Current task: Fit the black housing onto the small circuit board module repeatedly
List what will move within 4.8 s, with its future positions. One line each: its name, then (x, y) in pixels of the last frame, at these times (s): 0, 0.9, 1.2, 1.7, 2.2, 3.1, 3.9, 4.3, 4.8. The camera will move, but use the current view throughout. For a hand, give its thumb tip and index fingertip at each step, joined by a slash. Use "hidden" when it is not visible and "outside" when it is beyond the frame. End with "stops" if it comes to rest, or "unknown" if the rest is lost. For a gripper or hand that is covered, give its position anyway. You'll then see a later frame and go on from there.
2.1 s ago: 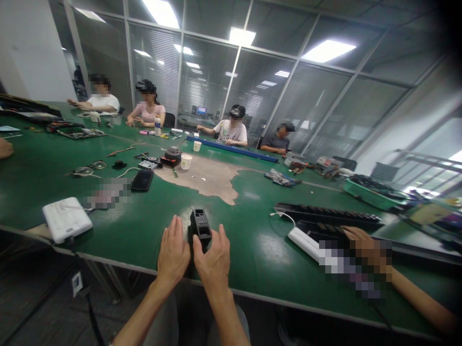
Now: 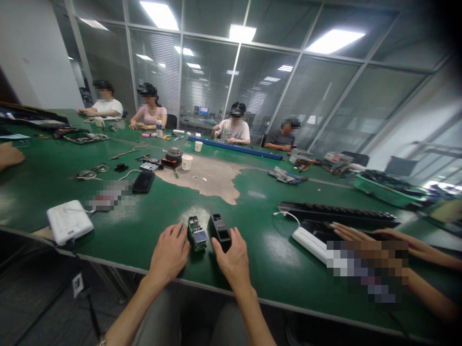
black plastic housing: (220, 231) (199, 223) (196, 228) (198, 232) (214, 217) (222, 230) (210, 221) (201, 224) (198, 234)
right hand: (217, 239)/(230, 229) (197, 231)/(207, 227) (195, 236)/(205, 231) (195, 243)/(209, 233) (213, 228)/(221, 222) (220, 239)/(233, 231) (211, 230)/(220, 222) (199, 230)/(211, 223) (195, 240)/(207, 231)

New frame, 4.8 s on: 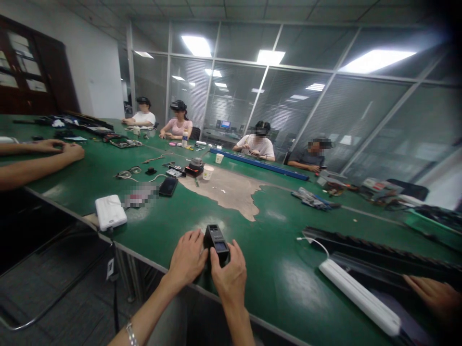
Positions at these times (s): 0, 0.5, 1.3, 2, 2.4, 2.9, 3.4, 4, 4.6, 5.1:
black plastic housing: (217, 242) (219, 243) (232, 227) (245, 245) (243, 246) (241, 243) (221, 239) (219, 244) (220, 245) (238, 226)
right hand: (215, 248)/(226, 241) (213, 252)/(228, 241) (232, 237)/(240, 228) (244, 249)/(251, 244) (238, 252)/(260, 246) (240, 249)/(247, 246) (219, 246)/(228, 241) (216, 257)/(235, 244) (216, 255)/(227, 245) (238, 240)/(244, 231)

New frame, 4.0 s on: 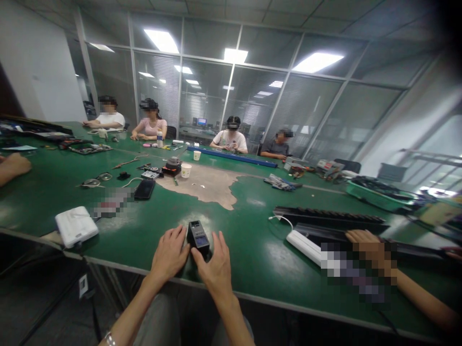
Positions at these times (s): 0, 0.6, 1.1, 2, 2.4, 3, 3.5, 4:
black plastic housing: (199, 236) (199, 238) (213, 217) (215, 236) (215, 236) (203, 232) (199, 234) (200, 240)
right hand: (196, 249)/(213, 233) (196, 247)/(206, 236) (213, 228)/(219, 220) (215, 246)/(228, 231) (216, 243)/(223, 237) (203, 238)/(210, 234) (199, 243)/(208, 237) (198, 250)/(213, 236)

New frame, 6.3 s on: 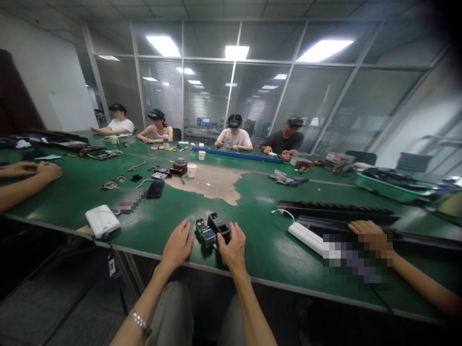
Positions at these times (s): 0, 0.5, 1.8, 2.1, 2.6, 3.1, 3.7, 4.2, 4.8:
black plastic housing: (219, 227) (219, 226) (204, 231) (204, 231) (205, 225) (215, 228) (215, 230) (212, 221) (203, 227)
right hand: (220, 234)/(230, 223) (220, 234)/(228, 227) (205, 240)/(215, 230) (203, 239)/(215, 228) (205, 230)/(212, 226) (216, 234)/(223, 230) (216, 238)/(225, 231) (212, 230)/(221, 224) (204, 235)/(213, 228)

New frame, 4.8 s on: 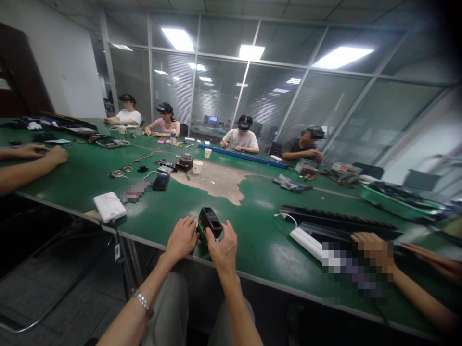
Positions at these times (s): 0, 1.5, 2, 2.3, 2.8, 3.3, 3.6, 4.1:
black plastic housing: (210, 222) (211, 224) (222, 222) (221, 224) (221, 225) (212, 221) (209, 222) (208, 231)
right hand: (211, 229)/(220, 224) (213, 229)/(219, 225) (224, 227)/(229, 225) (223, 230)/(229, 230) (223, 232)/(230, 229) (214, 229)/(222, 224) (211, 230)/(219, 225) (208, 239)/(220, 228)

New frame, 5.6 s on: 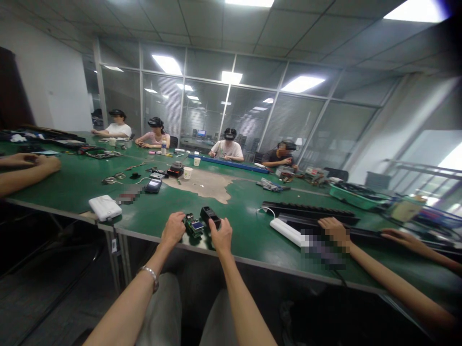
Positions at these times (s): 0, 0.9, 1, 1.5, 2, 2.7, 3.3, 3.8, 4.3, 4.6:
black plastic housing: (210, 217) (211, 216) (212, 213) (196, 217) (195, 219) (193, 224) (208, 211) (208, 220) (211, 214) (213, 211)
right hand: (212, 219)/(215, 222) (214, 219)/(218, 219) (215, 216)/(219, 216) (197, 221)/(202, 218) (194, 226)/(203, 222) (194, 230)/(201, 227) (209, 214)/(212, 214) (208, 225)/(217, 219) unknown

